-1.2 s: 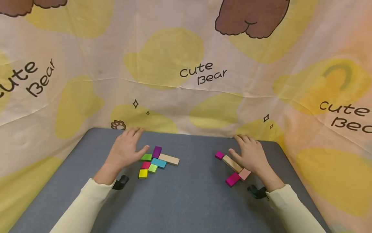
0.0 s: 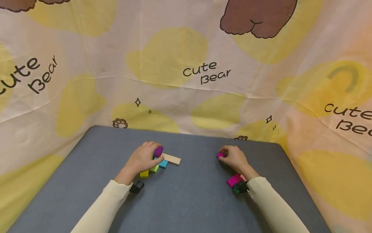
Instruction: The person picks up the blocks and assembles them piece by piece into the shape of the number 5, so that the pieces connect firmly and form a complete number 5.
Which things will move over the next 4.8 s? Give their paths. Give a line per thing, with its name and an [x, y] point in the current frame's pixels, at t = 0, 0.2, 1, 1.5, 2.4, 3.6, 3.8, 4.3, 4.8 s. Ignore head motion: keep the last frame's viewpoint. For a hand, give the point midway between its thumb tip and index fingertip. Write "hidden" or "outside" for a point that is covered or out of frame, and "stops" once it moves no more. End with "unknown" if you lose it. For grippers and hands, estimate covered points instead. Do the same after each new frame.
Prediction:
small magenta square block: [220, 156] [221, 156] [210, 152] [205, 150] stops
long natural wood block: [171, 159] [171, 159] [171, 159] [173, 159] [176, 157] [194, 149] stops
left hand: [160, 152] [162, 153] [172, 158] [175, 159] [177, 159] [195, 150] [195, 150] stops
right hand: [217, 156] [217, 156] [207, 153] [202, 151] stops

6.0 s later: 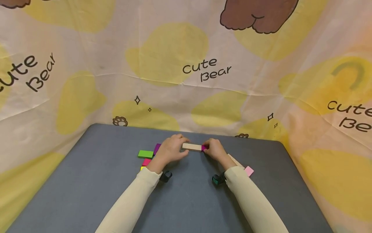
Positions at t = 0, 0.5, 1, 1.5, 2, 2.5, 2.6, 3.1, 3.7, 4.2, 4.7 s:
purple rectangular block: [157, 148] [157, 148] [157, 148] [157, 148] [160, 147] [161, 146] [162, 145] [171, 145] [178, 145] stops
left hand: [187, 147] [175, 146] [168, 145] [162, 145] [161, 149] [161, 148] [162, 147] [171, 146] [178, 147] stops

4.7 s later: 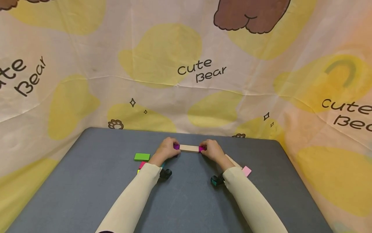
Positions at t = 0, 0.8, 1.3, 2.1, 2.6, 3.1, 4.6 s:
light blue rectangular block: [163, 165] [163, 165] [162, 165] [160, 164] [160, 164] [161, 161] [172, 162]
left hand: [178, 149] [174, 149] [172, 160] [163, 166] [162, 166] [163, 162] [173, 158]

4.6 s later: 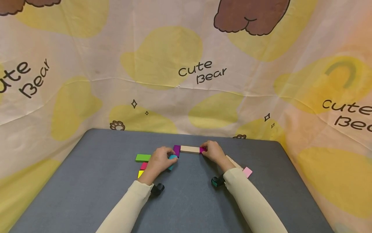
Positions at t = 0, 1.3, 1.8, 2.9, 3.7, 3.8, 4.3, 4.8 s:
right hand: [199, 150] [199, 150] [199, 150] [199, 150] [198, 150] [198, 150] [201, 149] [210, 150]

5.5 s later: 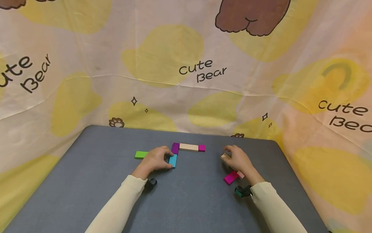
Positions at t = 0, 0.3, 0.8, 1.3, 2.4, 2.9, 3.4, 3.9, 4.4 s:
long natural wood block: [226, 158] [228, 160] [228, 160] [228, 160] [213, 157] [205, 159] [196, 161] [190, 164] [186, 165]
right hand: [221, 154] [224, 158] [225, 160] [224, 160] [211, 158] [202, 160] [194, 163] [187, 165] [183, 166]

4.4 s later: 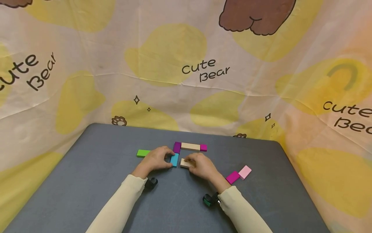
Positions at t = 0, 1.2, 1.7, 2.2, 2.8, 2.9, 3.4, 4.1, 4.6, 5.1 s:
right hand: [185, 165] [183, 166] [182, 167] [181, 168] [181, 168] [181, 168] [179, 165] [189, 164] [196, 164] [203, 164]

